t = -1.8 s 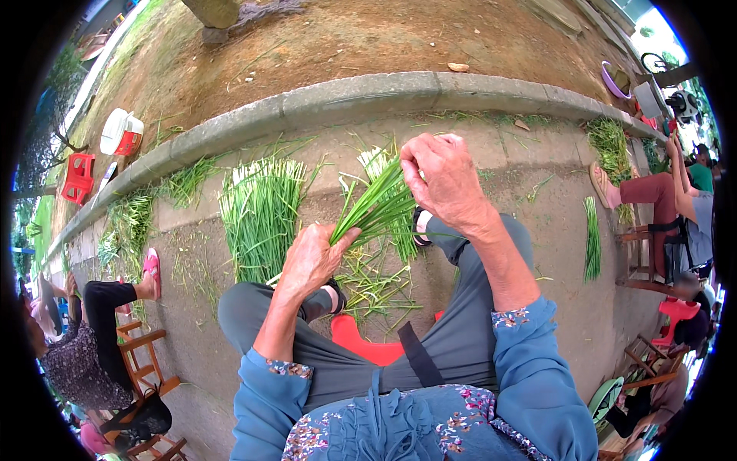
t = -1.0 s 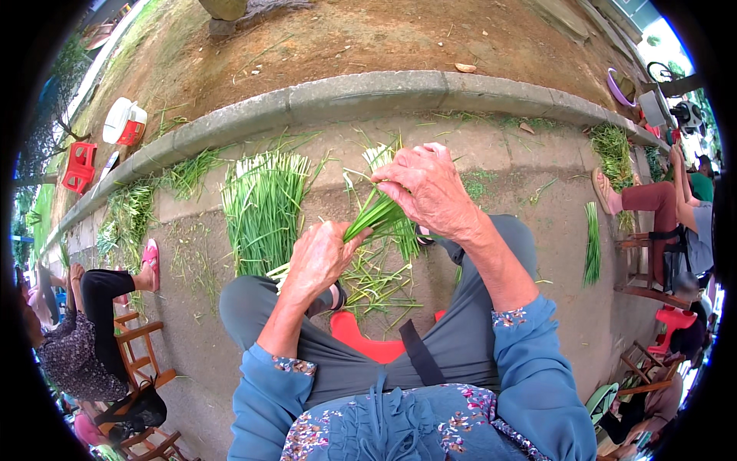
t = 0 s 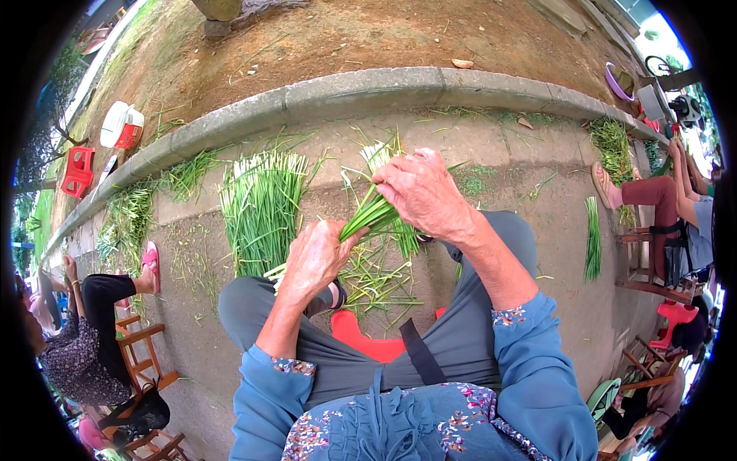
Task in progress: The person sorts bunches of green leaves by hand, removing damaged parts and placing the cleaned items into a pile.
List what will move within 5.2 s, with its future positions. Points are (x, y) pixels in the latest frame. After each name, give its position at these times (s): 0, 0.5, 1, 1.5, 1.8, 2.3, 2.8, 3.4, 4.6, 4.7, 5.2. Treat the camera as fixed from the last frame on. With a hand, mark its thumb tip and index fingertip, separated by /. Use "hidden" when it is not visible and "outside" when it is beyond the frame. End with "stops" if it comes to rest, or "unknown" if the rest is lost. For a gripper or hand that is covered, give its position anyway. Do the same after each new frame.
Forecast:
bunch of green chives: (364, 217) (364, 217) (333, 179) (362, 191) (391, 191) (381, 195) (357, 188) (348, 185) (352, 183) (356, 185) (346, 185)
left hand: (363, 231)/(342, 242) (364, 230)/(343, 241) (353, 195)/(346, 214) (382, 254)/(365, 245) (414, 247)/(400, 252) (387, 220)/(389, 220) (357, 198)/(378, 218) (343, 195)/(365, 219) (343, 199)/(359, 223) (346, 202)/(361, 226) (333, 202)/(350, 227)
right hand: (383, 188)/(381, 183) (383, 193)/(385, 191) (381, 194)/(401, 208) (361, 210)/(327, 179) (369, 153)/(363, 170) (362, 163)/(366, 163) (379, 168)/(383, 151) (404, 155)/(397, 153) (417, 153)/(417, 148) (426, 144)/(429, 141) (503, 109)/(503, 111)

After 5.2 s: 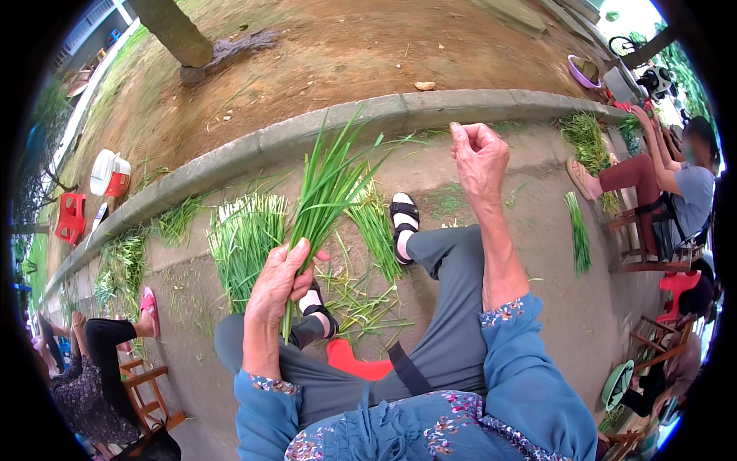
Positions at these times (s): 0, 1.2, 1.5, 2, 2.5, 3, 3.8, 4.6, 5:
left hand: (304, 238)/(324, 259) (307, 243)/(323, 264) (307, 244)/(324, 266) (305, 242)/(323, 265) (311, 243)/(327, 263) stops
right hand: (453, 128)/(454, 130) (453, 139)/(449, 139) (455, 136)/(455, 138) (424, 153)/(420, 144) (437, 147)/(433, 143) (443, 144)/(444, 143) (417, 163)/(415, 158) (390, 175)/(389, 170) (385, 180)/(385, 175)

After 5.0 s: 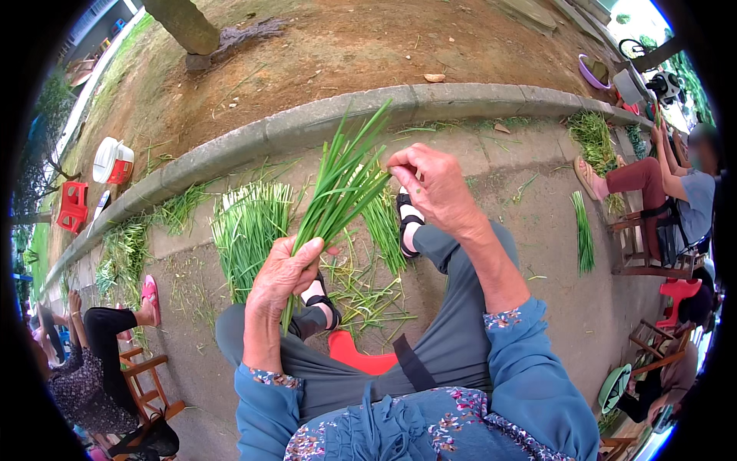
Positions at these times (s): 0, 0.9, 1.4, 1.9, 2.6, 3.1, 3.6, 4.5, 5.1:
bunch of green chives: (326, 216) (332, 218) (333, 219) (340, 220) (331, 216) (328, 215) (326, 215) (341, 221) (352, 232)
right hand: (396, 170)/(396, 165) (406, 159)/(400, 154) (400, 170)/(401, 163) (418, 162)/(423, 154) (399, 168)/(401, 167) (389, 178)/(392, 172) (391, 185)/(393, 182) (453, 141)/(462, 143) (380, 180)/(374, 170)

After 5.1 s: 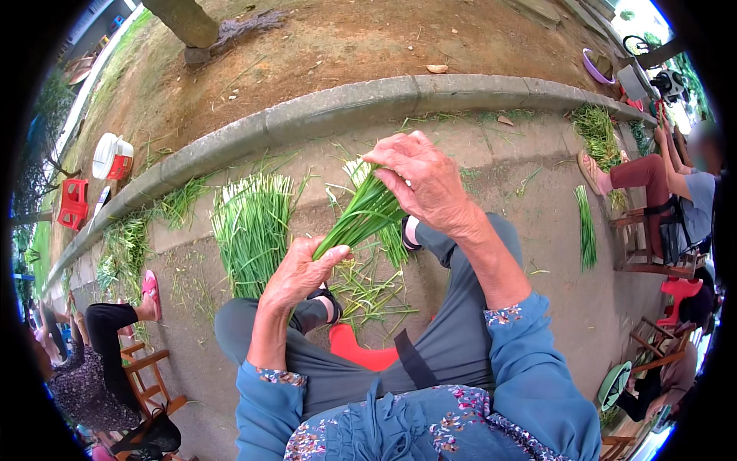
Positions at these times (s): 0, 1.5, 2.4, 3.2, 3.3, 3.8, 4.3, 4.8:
bunch of green chives: (352, 225) (339, 215) (344, 219) (339, 216) (338, 217) (344, 220) (340, 219) (336, 217)
left hand: (348, 248)/(347, 260) (328, 239)/(336, 252) (331, 244)/(337, 257) stops
right hand: (382, 172)/(375, 161) (449, 134)/(440, 127) (457, 133)/(452, 132) (443, 134)/(437, 128) (443, 137)/(436, 133) (454, 131)/(446, 135) (459, 122)/(457, 120) (442, 125)/(439, 115)

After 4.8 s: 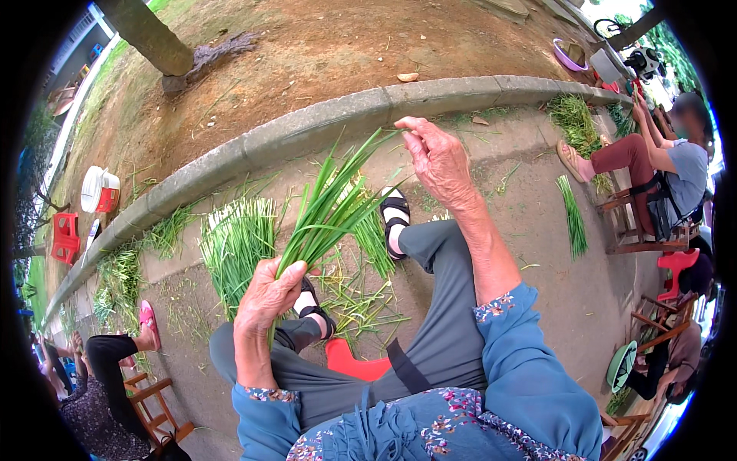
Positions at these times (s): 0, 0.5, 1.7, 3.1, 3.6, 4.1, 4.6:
bunch of green chives: (313, 236) (313, 237) (324, 240) (327, 242) (326, 242) (328, 245) (331, 247)
left hand: (304, 261)/(315, 273) (305, 263)/(315, 274) (316, 266)/(321, 278) (321, 268)/(325, 276) (320, 266)/(321, 279) (323, 269)/(323, 278) (324, 271)/(327, 280)
right hand: (407, 135)/(403, 126) (410, 137)/(408, 131) (376, 165)/(374, 160) (365, 183)/(366, 179) (365, 189)/(366, 184) (387, 153)/(398, 152) (387, 152)/(378, 139)

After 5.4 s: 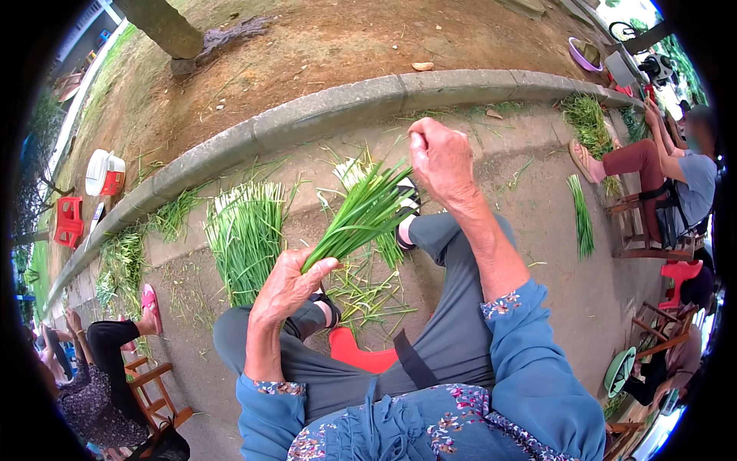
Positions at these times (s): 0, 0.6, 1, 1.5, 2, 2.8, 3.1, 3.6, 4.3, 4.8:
bunch of green chives: (342, 235) (341, 233) (340, 234) (338, 230) (330, 224) (335, 229) (336, 229) (330, 224) (322, 220) (328, 225)
left hand: (335, 261)/(338, 269) (333, 260)/(338, 269) (332, 259)/(336, 269) (330, 256)/(336, 268) (320, 248)/(333, 264) (327, 255)/(334, 268) (327, 254)/(335, 268) (319, 249)/(330, 264) (312, 246)/(324, 258) (318, 248)/(330, 263)
right hand: (413, 136)/(415, 133) (383, 164)/(380, 157) (382, 164)/(383, 158) (426, 117)/(426, 117) (432, 115)/(436, 120) (399, 153)/(397, 146) (398, 151)/(401, 146) (453, 110)/(455, 114) (431, 126)/(428, 123) (460, 111)/(466, 118)

